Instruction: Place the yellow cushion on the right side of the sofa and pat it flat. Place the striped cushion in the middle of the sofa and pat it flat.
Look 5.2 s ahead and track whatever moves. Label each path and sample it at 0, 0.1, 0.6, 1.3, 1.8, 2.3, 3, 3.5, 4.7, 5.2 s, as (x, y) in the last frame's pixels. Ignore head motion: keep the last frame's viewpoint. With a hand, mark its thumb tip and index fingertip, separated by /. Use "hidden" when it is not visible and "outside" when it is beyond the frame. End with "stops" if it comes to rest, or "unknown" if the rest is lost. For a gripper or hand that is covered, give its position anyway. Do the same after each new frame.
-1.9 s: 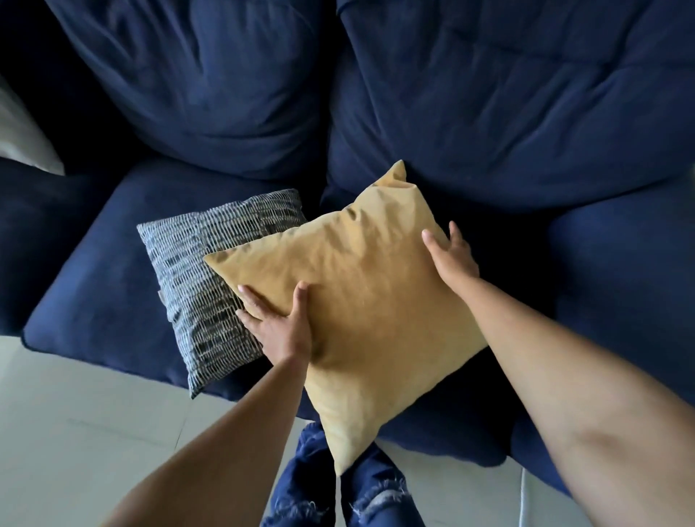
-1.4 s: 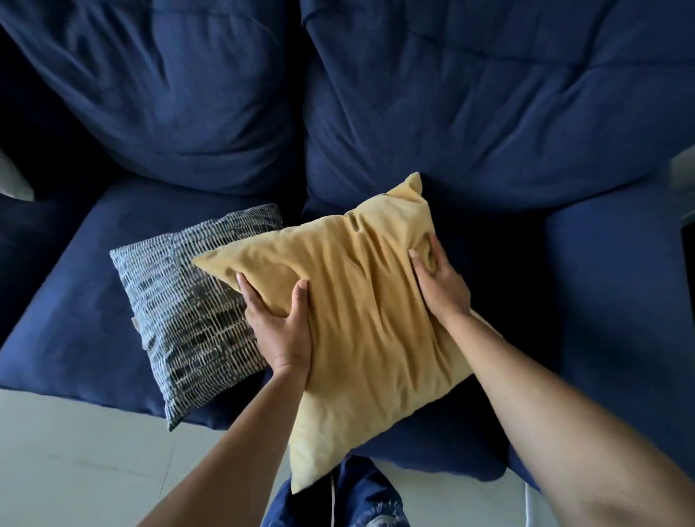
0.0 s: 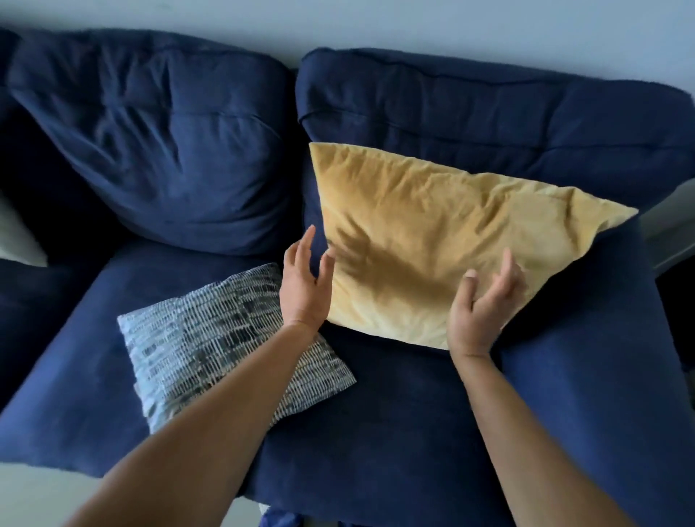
black and white striped cushion: (223, 348) (223, 348) (223, 348) (217, 361) (170, 281) (170, 212) (148, 200) (133, 195) (158, 203) (158, 203)
left hand: (329, 249)/(308, 225) (299, 255)/(289, 237) (169, 305)/(150, 289) (220, 300)/(215, 277) (129, 273)/(109, 253) (113, 198)/(94, 203) (78, 156)/(96, 164) (72, 135)/(85, 143) (158, 206)/(146, 178) (153, 196)/(141, 168)
right hand: (474, 273)/(505, 253) (421, 270)/(435, 247) (296, 297)/(314, 297) (289, 345)/(327, 366) (218, 252)/(259, 227) (221, 216)/(271, 195) (218, 183)/(246, 179) (231, 165)/(255, 167) (190, 210)/(182, 181) (172, 204)/(170, 173)

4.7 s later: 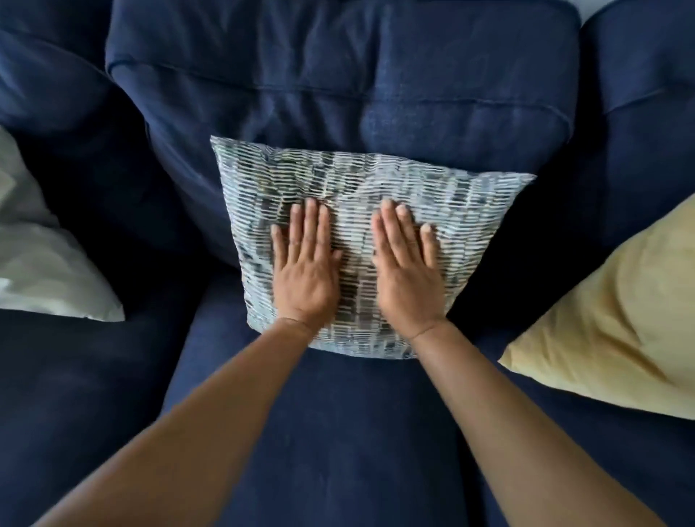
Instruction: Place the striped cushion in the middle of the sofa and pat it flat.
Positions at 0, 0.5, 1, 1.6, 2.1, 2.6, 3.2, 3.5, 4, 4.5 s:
black and white striped cushion: (356, 244) (356, 244) (356, 244) (350, 257) (328, 251) (332, 246) stops
left hand: (335, 246)/(317, 205) (338, 234)/(316, 191) (356, 212)/(348, 164) (233, 153)/(230, 150) (188, 162)/(188, 160) (327, 220)/(324, 168) (324, 244)/(313, 197) (289, 235)/(260, 186) (280, 263)/(264, 216) (379, 273)/(370, 229)
right hand: (385, 251)/(386, 209) (369, 246)/(379, 200) (375, 214)/(386, 165) (476, 193)/(483, 176) (454, 178)/(448, 173) (363, 216)/(367, 164) (383, 252)/(393, 205) (403, 245)/(430, 193) (385, 254)/(397, 209) (459, 282)/(472, 249)

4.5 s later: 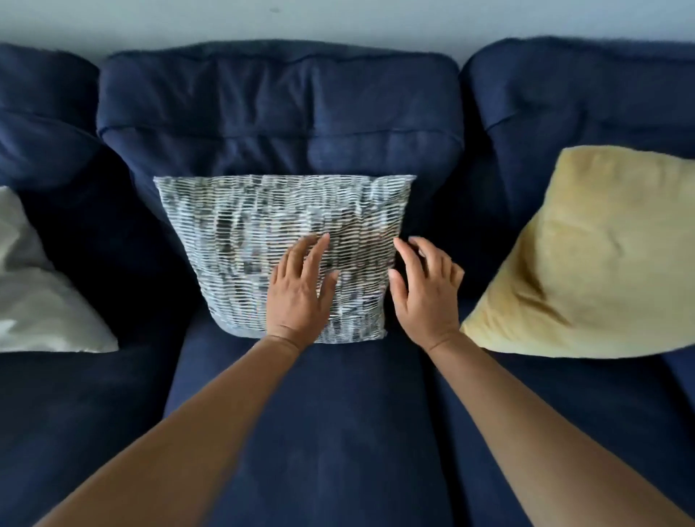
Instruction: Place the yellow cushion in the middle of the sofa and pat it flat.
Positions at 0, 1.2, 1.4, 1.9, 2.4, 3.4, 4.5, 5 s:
yellow cushion: (608, 255) (683, 252) (672, 262) (627, 256) (622, 249) stops
left hand: (333, 268)/(322, 236) (596, 229)/(559, 215) (575, 253)/(549, 228) (540, 245)/(515, 222) (673, 253)/(658, 212) (583, 201)/(566, 162) (590, 283)/(571, 251) (607, 274)/(581, 242)
right hand: (396, 267)/(402, 241) outside outside outside outside (664, 195)/(672, 157) (636, 275)/(654, 240) (639, 279)/(663, 242)

